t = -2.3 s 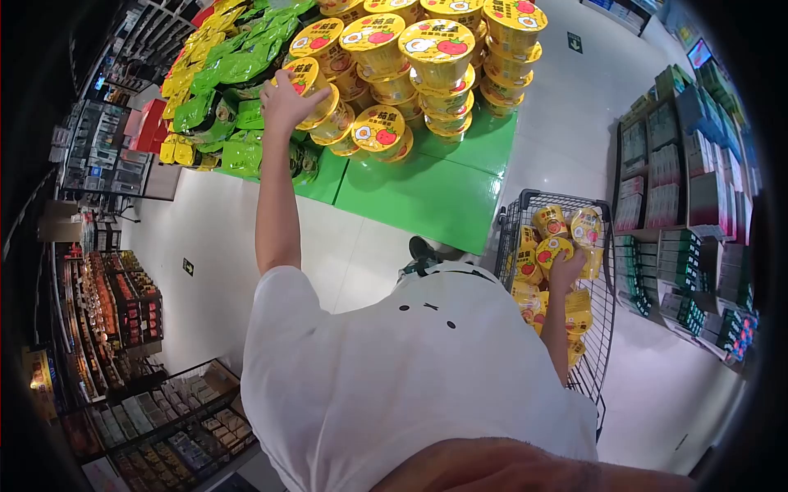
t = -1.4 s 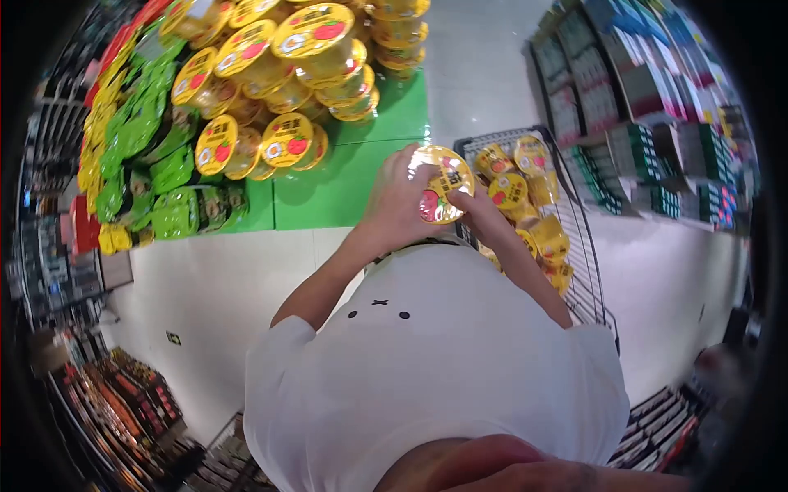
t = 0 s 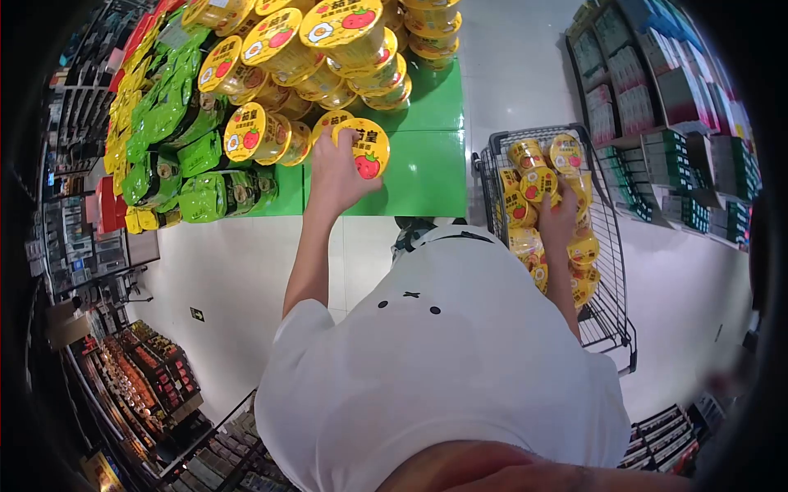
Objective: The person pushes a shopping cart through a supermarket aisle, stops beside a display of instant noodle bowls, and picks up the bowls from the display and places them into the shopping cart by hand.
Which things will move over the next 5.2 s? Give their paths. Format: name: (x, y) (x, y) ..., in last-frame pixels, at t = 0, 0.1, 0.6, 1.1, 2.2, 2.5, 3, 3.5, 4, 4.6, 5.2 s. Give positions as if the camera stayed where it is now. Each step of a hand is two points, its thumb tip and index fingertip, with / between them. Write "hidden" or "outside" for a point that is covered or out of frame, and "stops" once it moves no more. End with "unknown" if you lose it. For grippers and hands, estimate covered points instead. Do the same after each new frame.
yellow instant noodle bowl: (361, 149) (404, 163) (512, 185) (519, 156) (517, 169) stops
yellow instant noodle bowl: (331, 127) (331, 127) (331, 127) (336, 133) (461, 187) (515, 180) (522, 207) hidden hidden (523, 208) (523, 208)
yellow instant noodle bowl: (246, 132) (246, 132) (246, 132) (246, 132) (246, 132) (246, 132) (246, 132) (248, 125) (426, 179) (554, 151) (548, 152)
left hand: (374, 175)/(353, 134) (409, 195)/(397, 149) (455, 180)/(448, 140) (371, 149)/(337, 130) (466, 219)/(456, 170) (476, 204)/(470, 161) (357, 164)/(337, 146) (274, 133)/(237, 127) (429, 216)/(407, 169) (391, 186)/(380, 161) (288, 133)/(248, 130)
right hand: (545, 195)/(560, 178) (511, 189)/(520, 169) (517, 194)/(536, 181) (525, 155)/(544, 155) (465, 198)/(475, 176) (520, 186)/(531, 170) (515, 210)/(529, 190) (515, 199)/(525, 180) (483, 193)/(480, 173) (544, 156)/(569, 146) (558, 163)/(573, 156)

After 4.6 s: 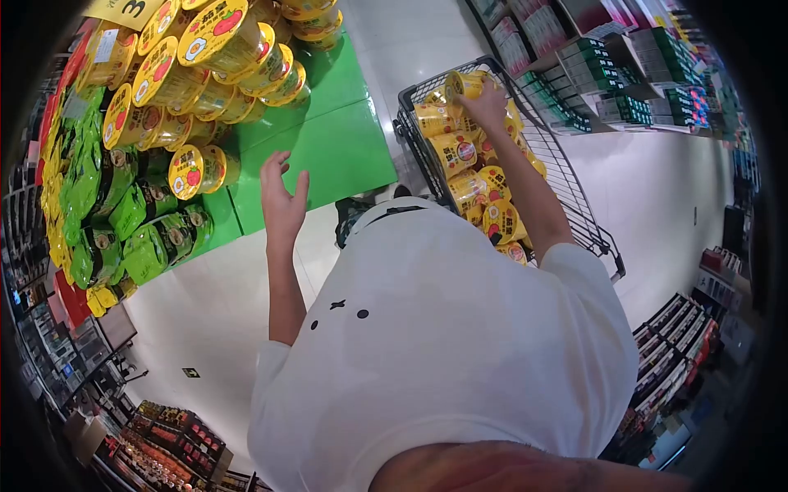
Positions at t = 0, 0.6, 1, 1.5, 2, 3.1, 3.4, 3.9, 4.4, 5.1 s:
yellow instant noodle bowl: (187, 172) (185, 168) (185, 174) (371, 151) (497, 172) (506, 180) stops
yellow instant noodle bowl: (213, 169) (213, 169) (213, 169) (213, 169) (213, 169) (210, 165) (237, 183) (404, 157) (550, 199) (542, 192)
left hand: (307, 173)/(289, 153) (198, 160)/(160, 171) (207, 172)/(173, 174) (391, 183)/(370, 136) (381, 168)/(377, 143) (235, 166)/(197, 166) (260, 190)/(230, 188) (409, 195)/(391, 149) (384, 174)/(378, 145) (240, 67)/(207, 52)
right hand: (457, 95)/(480, 78) (475, 98)/(488, 87) (463, 133)/(469, 116) (386, 161)/(385, 133) (508, 171)/(517, 162) (463, 157)/(464, 140) (444, 162)/(443, 148) (421, 154)/(419, 135) (551, 196)/(573, 196) (556, 164)/(569, 157)

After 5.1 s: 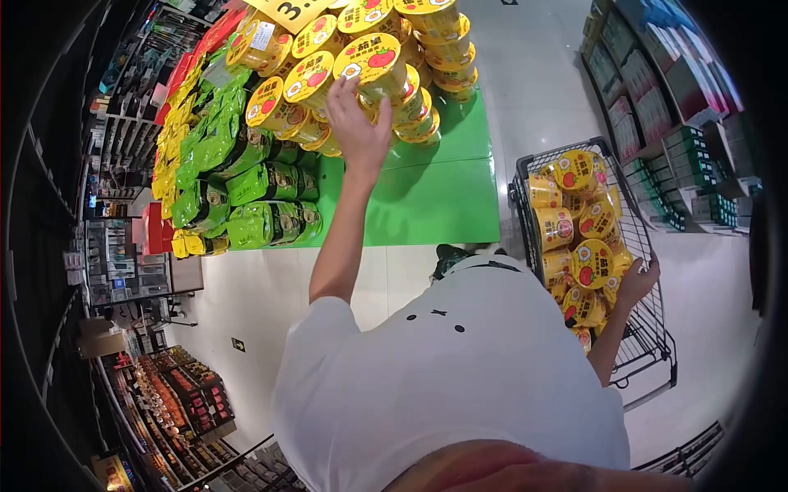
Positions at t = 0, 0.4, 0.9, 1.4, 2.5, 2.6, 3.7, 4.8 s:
yellow instant noodle bowl: (368, 60) (376, 52) (426, 65) (546, 199) (584, 201) stops
yellow instant noodle bowl: (394, 90) (394, 90) (394, 90) (394, 90) (396, 82) (400, 82) (639, 232) (642, 244)
left hand: (390, 102)/(365, 80) (397, 73)/(365, 45) (439, 110)/(430, 56) (519, 237)/(532, 190) (406, 103)/(393, 70) (405, 103)/(394, 69) (501, 243)/(506, 219) (395, 124)/(378, 112)
right hand: (641, 258)/(654, 252) (624, 235)/(629, 225) (590, 217)/(596, 200) (562, 212)/(573, 192) (586, 227)/(602, 213) (579, 233)/(594, 219) (650, 238)/(653, 246) (650, 249)/(660, 243)

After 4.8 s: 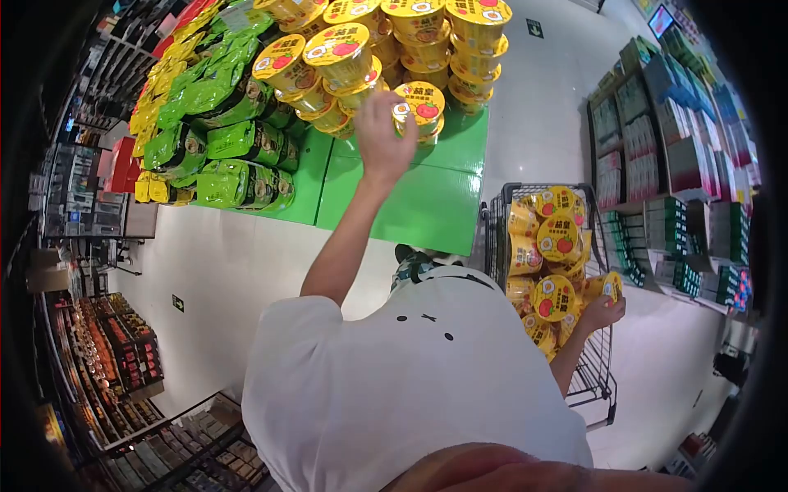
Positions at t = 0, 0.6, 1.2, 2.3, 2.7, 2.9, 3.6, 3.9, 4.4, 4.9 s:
yellow instant noodle bowl: (336, 46) (345, 42) (448, 109) (592, 356) stops
yellow instant noodle bowl: (280, 58) (280, 58) (280, 58) (280, 58) (280, 58) (278, 55) (274, 51) (277, 66) (529, 216) (602, 208)
left hand: (413, 119)/(402, 101) (363, 61)/(334, 37) (445, 150)/(452, 100) (502, 252)/(517, 233) (382, 90)/(364, 72) (322, 61)/(291, 52) (295, 57)/(263, 61) (317, 78)/(276, 77) (519, 256)/(530, 207) (478, 235)/(481, 201)
right hand: (612, 296)/(623, 294) (593, 278)/(600, 270) (555, 237)/(564, 224) (593, 366)/(586, 366) (588, 334)/(594, 334) (590, 308)/(598, 304) (558, 285)/(563, 279) (559, 278)/(561, 274) (544, 224)/(547, 208) (608, 211)/(606, 219)

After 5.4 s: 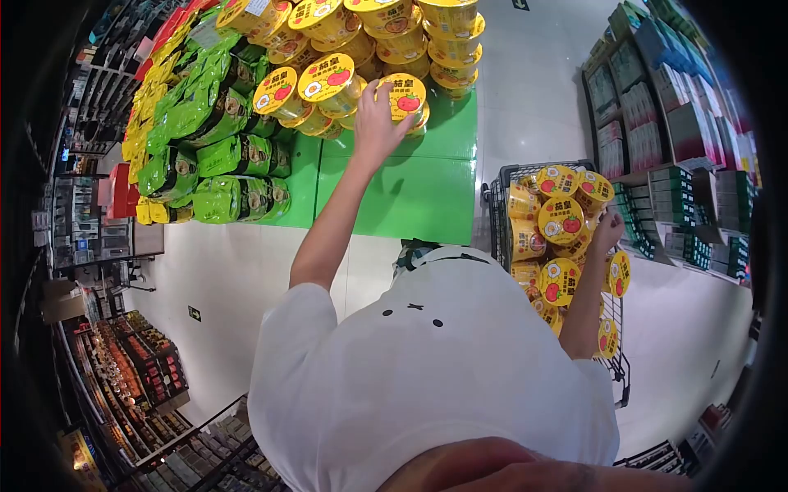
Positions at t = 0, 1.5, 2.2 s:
yellow instant noodle bowl: (401, 97) (632, 319) (619, 296)
left hand: (411, 117)/(389, 87) (522, 243)/(541, 214) (489, 238)/(501, 210)
right hand: (608, 212)/(613, 215) (638, 327)/(640, 328) (627, 307)/(637, 308)

